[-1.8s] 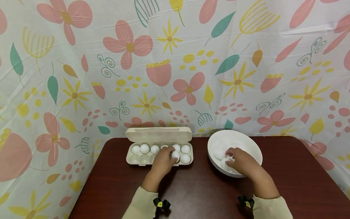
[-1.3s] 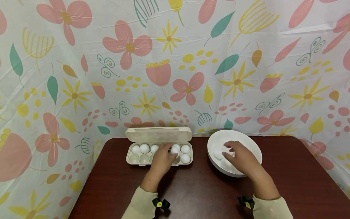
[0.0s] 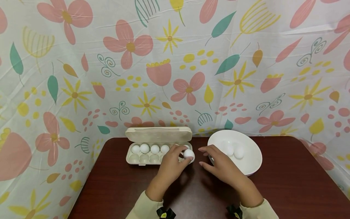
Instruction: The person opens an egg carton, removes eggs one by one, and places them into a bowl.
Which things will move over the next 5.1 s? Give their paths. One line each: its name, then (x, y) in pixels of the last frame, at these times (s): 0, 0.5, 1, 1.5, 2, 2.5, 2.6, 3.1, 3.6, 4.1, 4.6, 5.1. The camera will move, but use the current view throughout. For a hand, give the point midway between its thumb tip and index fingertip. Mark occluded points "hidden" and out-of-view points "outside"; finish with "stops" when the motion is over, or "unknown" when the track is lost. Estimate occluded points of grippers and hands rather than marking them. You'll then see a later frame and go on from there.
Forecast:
white egg: (188, 155) (192, 156) (193, 158) (194, 158) (197, 157) (203, 153) (205, 152) (214, 148) (218, 150) (217, 153) (216, 155) (216, 156)
right hand: (205, 156) (200, 159) (200, 159) (200, 159) (203, 158) (209, 153) (211, 152) (219, 149) (224, 150) (223, 152) (221, 154) (221, 155)

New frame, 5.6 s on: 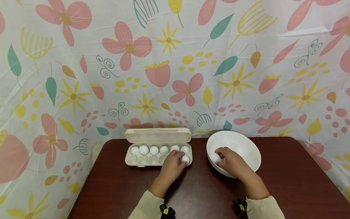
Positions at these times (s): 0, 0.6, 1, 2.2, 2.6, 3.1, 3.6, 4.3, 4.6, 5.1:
white egg: (185, 159) (185, 159) (185, 159) (185, 158) (185, 156) (188, 155) (193, 156) (196, 158) stops
left hand: (191, 158) (191, 158) (192, 158) (191, 157) (191, 154) (195, 154) (199, 155) (203, 157) stops
right hand: (221, 158) (222, 158) (223, 160) (224, 157) (221, 151) (213, 152) (206, 157) (202, 159) stops

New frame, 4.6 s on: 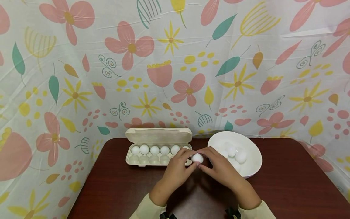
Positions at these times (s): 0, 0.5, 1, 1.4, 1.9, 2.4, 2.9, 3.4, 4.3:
white egg: (197, 159) (198, 159) (204, 154) (210, 151) (217, 150) (222, 151) (227, 152) (229, 154) (228, 155)
left hand: (204, 158) (204, 157) (196, 151) (190, 149) (183, 148) (177, 148) (175, 149) stops
right hand: (202, 160) (203, 160) (210, 155) (217, 152) (223, 150) (229, 151) (234, 152) (236, 153) (235, 156)

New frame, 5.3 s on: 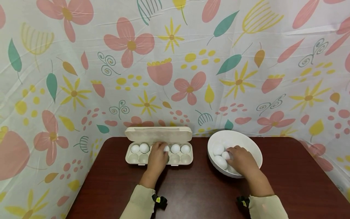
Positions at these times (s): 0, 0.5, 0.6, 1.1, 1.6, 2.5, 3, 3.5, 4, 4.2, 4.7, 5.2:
white egg: (166, 149) (166, 149) (166, 149) (166, 149) (167, 146) (175, 146) (184, 149) (190, 154) (193, 156) stops
left hand: (173, 148) (173, 148) (173, 148) (173, 148) (174, 146) (182, 145) (191, 148) (198, 152) (201, 154) stops
right hand: (233, 156) (232, 156) (232, 156) (233, 156) (233, 153) (220, 148) (211, 151) (203, 156) stops

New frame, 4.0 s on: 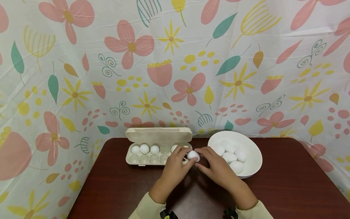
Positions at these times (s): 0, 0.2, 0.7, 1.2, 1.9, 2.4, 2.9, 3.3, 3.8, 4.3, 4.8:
white egg: (193, 156) (194, 157) (195, 157) (195, 158) (208, 149) (223, 148) (236, 149) (239, 154) (241, 156) (241, 159) (240, 160)
left hand: (201, 155) (201, 155) (203, 157) (202, 157) (194, 149) (180, 143) (172, 143) (167, 143) (164, 147) stops
right hand: (201, 158) (200, 158) (200, 159) (201, 158) (215, 151) (229, 147) (241, 150) (246, 155) (249, 158) stops

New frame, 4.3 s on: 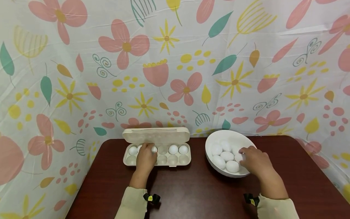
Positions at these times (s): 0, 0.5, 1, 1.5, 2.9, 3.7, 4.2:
white egg: (154, 150) (154, 149) (154, 149) (154, 149) (154, 145) (160, 142) (173, 146)
beige egg carton: (156, 148) (156, 148) (156, 148) (156, 148) (158, 141) stops
left hand: (161, 148) (160, 148) (160, 148) (160, 149) (161, 144) (167, 141) (181, 145)
right hand: (246, 158) (246, 158) (245, 160) (245, 160) (241, 153) (231, 144) (219, 147)

